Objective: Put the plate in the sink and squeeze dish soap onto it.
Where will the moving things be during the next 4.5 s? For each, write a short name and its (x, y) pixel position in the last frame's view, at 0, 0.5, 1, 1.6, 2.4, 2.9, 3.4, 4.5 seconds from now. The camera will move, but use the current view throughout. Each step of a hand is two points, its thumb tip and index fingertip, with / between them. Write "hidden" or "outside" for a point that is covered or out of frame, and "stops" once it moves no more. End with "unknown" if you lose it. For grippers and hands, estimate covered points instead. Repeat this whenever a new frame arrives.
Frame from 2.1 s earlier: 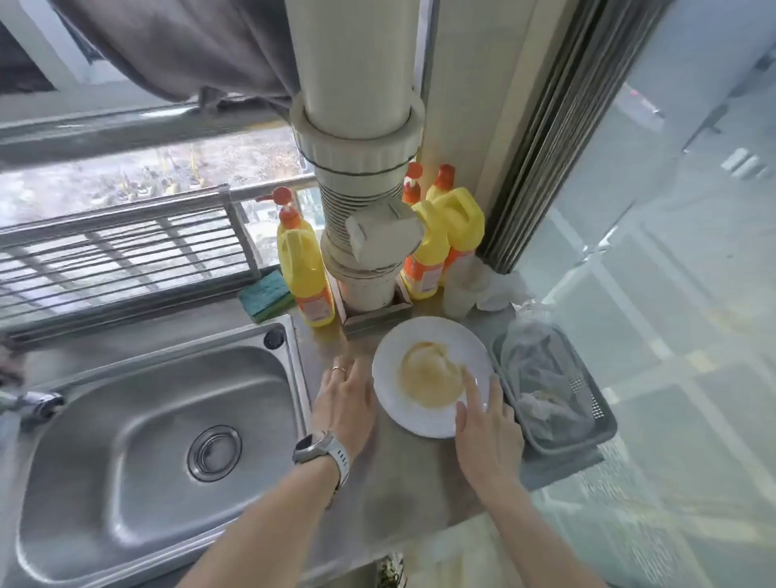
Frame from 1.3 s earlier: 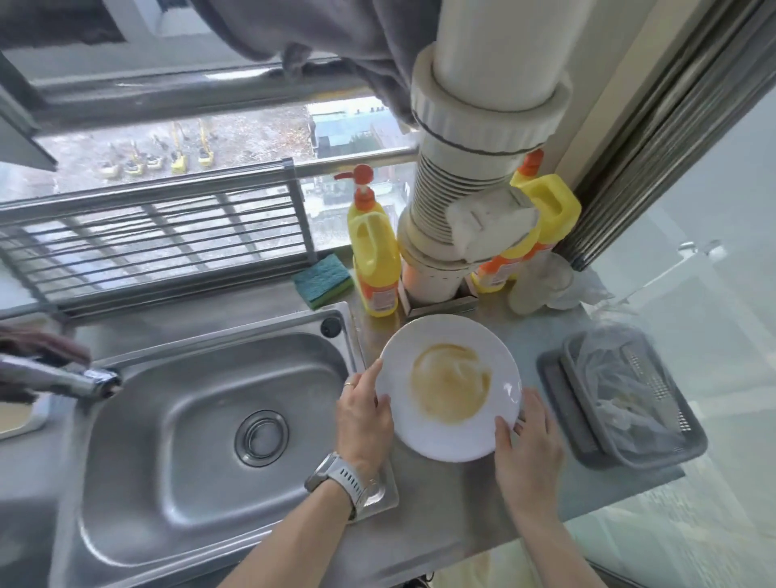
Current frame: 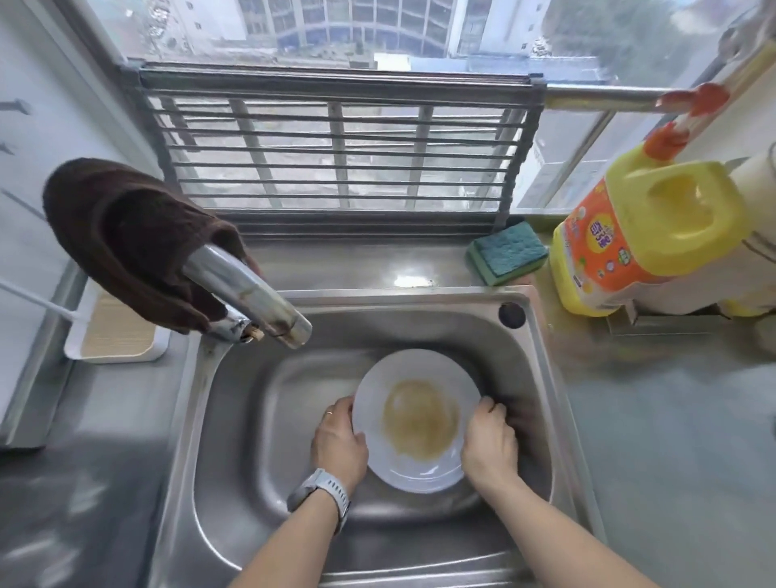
yellow dish soap bottle with red pump: (643, 224) (643, 224) (628, 217) (621, 318) (326, 468) (341, 481) (314, 481) (322, 461)
left hand: (355, 442)/(358, 406) (439, 390)/(432, 370) (736, 193)/(705, 196) outside (251, 555)/(279, 510) (300, 539)/(305, 503) (251, 547)/(249, 525) (279, 519)/(273, 499)
right hand: (485, 429)/(484, 409) (537, 388)/(543, 363) (766, 188)/(773, 166) outside (353, 459)/(369, 455) (361, 487)/(362, 480) (322, 497)/(332, 483) (342, 457)/(350, 457)

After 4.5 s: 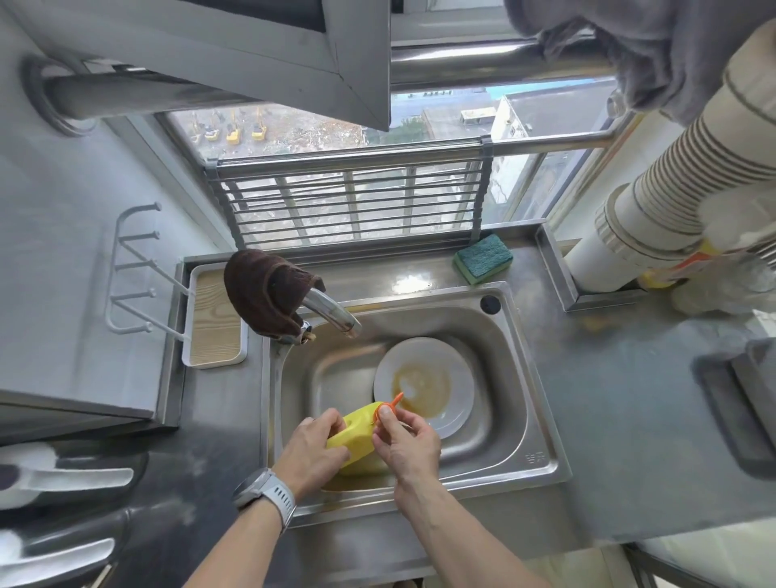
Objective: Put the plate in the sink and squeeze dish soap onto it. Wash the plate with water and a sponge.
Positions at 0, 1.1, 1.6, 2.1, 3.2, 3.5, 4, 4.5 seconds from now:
yellow dish soap bottle with red pump: (359, 433) (615, 352) (675, 334) (659, 357) stops
left hand: (345, 451)/(340, 438) (655, 418)/(662, 402) (526, 436)/(530, 429) (421, 406)/(422, 403) (298, 333)/(307, 335) (299, 333)/(310, 334) (300, 326)/(308, 331) (304, 324)/(319, 341)
right hand: (381, 409)/(385, 411) (742, 353)/(732, 323) outside (655, 382)/(677, 348) (302, 333)/(304, 343) (305, 338)/(310, 341) (305, 339)/(308, 340) (321, 344)/(314, 350)

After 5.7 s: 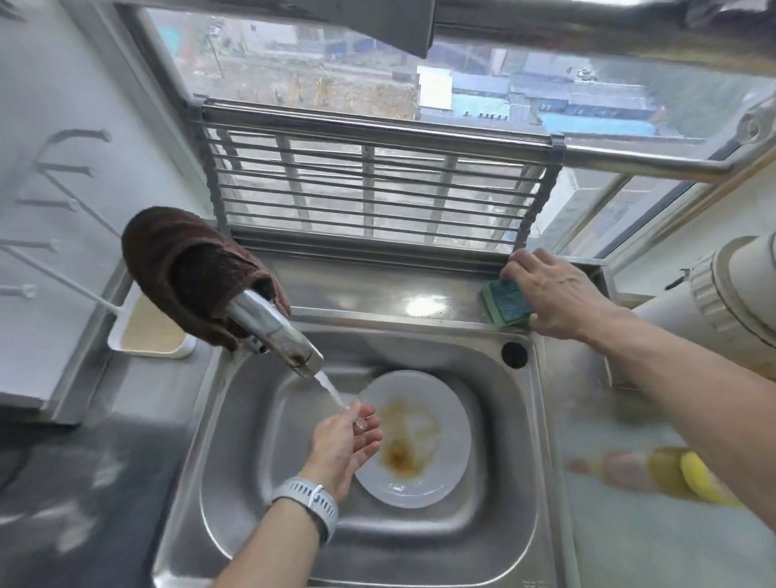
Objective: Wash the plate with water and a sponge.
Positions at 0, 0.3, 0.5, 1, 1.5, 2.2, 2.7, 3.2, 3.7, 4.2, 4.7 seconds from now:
white plate: (409, 438) (409, 438) (406, 437) (414, 439) (416, 445) (415, 454) (401, 442) (403, 447) (395, 443) (398, 451) (388, 447)
green sponge: (509, 302) (466, 372) (421, 431) (421, 449) (390, 448) (391, 451) (412, 422) (376, 453) (411, 418) (368, 463) (399, 419)
left hand: (357, 406)/(374, 416) (358, 421)/(364, 425) (356, 441)/(344, 438) (351, 440)/(342, 434) (354, 442)/(354, 435) (352, 453)/(353, 445) (344, 445)/(342, 439) (342, 448)/(343, 443) (340, 448)/(338, 443) (337, 454)/(342, 446) (333, 439)/(325, 435)
right hand: (528, 316)/(506, 274) (472, 408)/(473, 351) (418, 453)/(416, 398) (419, 460)/(411, 419) (387, 455)/(383, 430) (388, 454)/(386, 434) (410, 426)/(412, 407) (383, 452)/(381, 437) (411, 416)/(415, 408) (364, 459)/(361, 439) (389, 423)/(399, 403)

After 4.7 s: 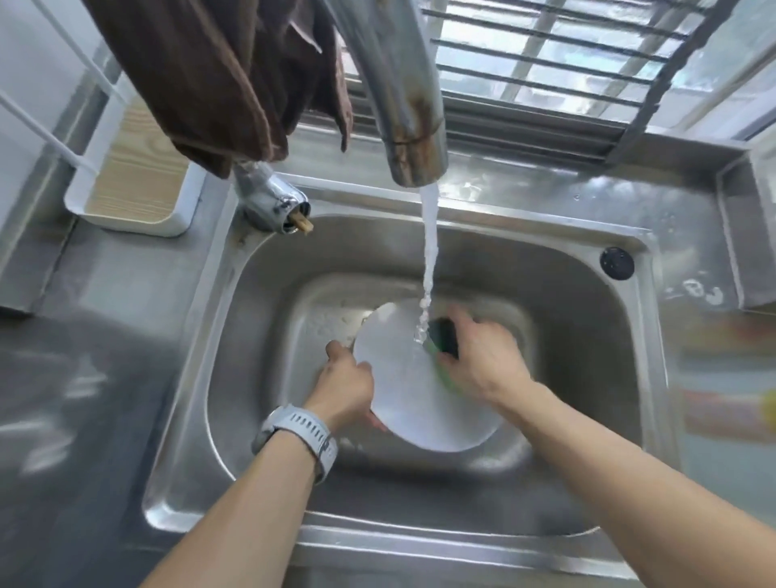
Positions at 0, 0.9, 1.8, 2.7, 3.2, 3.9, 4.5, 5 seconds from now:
white plate: (429, 376) (461, 363) (441, 375) (440, 393) (440, 373) (459, 363) (434, 349) (431, 364)
green sponge: (444, 344) (409, 342) (451, 369) (464, 371) (400, 401) (390, 355) (484, 357) (465, 362)
left hand: (367, 361)/(356, 357) (365, 315)/(386, 323) (351, 310)/(378, 325) (352, 328)/(378, 342) (350, 331)/(373, 339) (348, 307)/(397, 323) (381, 332)/(389, 330) (350, 299)/(382, 331)
right hand: (435, 346)/(446, 326) (402, 343)/(400, 306) (445, 377)/(455, 340) (452, 372)/(466, 338) (382, 416)/(388, 363) (378, 362)/(384, 320) (478, 370)/(489, 329) (454, 366)/(465, 330)

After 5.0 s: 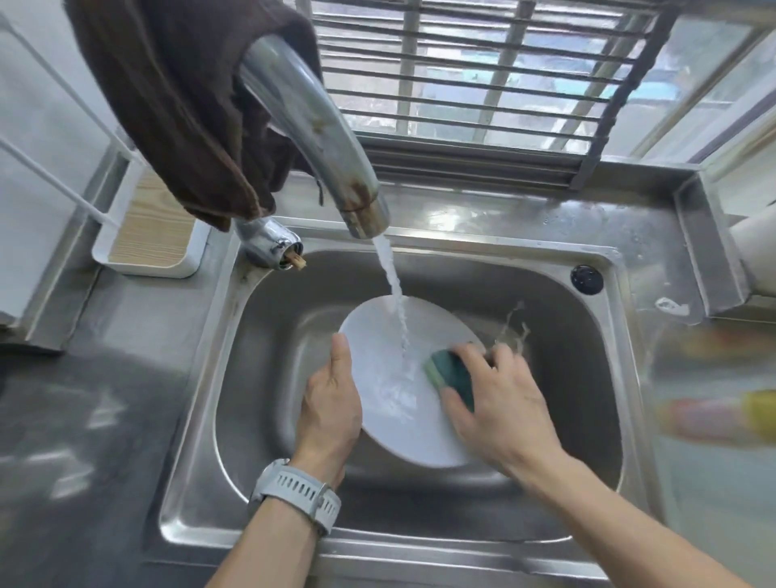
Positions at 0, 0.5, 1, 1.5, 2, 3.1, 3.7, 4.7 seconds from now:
white plate: (417, 381) (428, 389) (417, 360) (453, 388) (423, 365) (424, 369) (414, 381) (407, 400)
green sponge: (451, 377) (445, 322) (429, 435) (369, 329) (516, 366) (569, 425) (405, 308) (455, 320)
left hand: (339, 325)/(373, 352) (342, 334)/(375, 358) (341, 338)/(360, 337) (346, 328)/(387, 333) (376, 354)/(374, 333) (370, 368)/(377, 349) (350, 324)/(380, 360) (389, 345)/(382, 348)
right hand: (441, 382)/(450, 348) (443, 329)/(456, 293) (423, 461)/(421, 401) (358, 339)/(371, 297) (499, 356)/(500, 332) (557, 419)/(537, 369) (395, 305)/(396, 278) (448, 313)/(452, 286)

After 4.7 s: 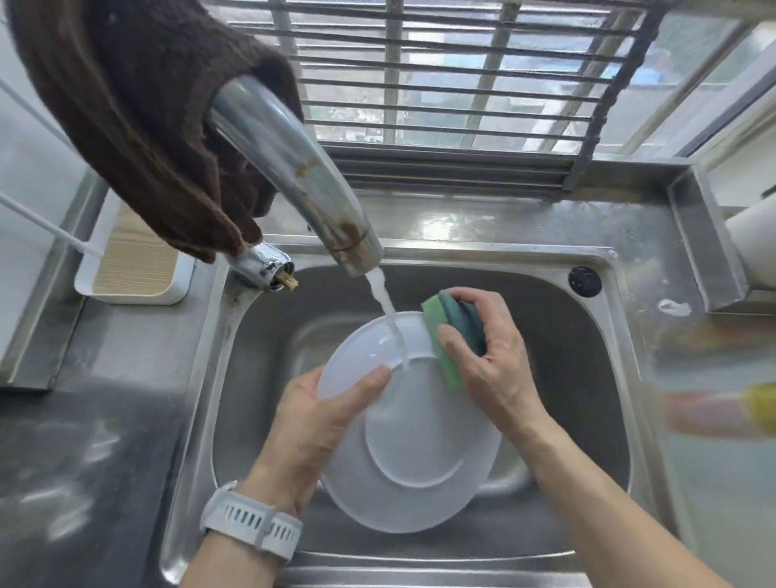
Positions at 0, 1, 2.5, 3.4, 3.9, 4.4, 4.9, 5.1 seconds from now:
white plate: (410, 421) (382, 374) (436, 400) (419, 375) (439, 352) (384, 405) (428, 369) (393, 384)
green sponge: (455, 335) (373, 434) (526, 369) stops
left hand: (388, 365)/(381, 366) (324, 359)/(368, 368) (365, 368)/(408, 370) (340, 351)/(391, 354) (377, 331)/(383, 350) (291, 382)/(304, 385) (339, 359)/(351, 370) (316, 356)/(323, 366)
right hand: (447, 327)/(449, 298) (361, 454)/(356, 388) (391, 433)/(367, 381) (356, 409)/(339, 351) (512, 348)/(514, 321) (456, 377)/(439, 376) (506, 360)/(497, 354) (459, 381)/(447, 379)

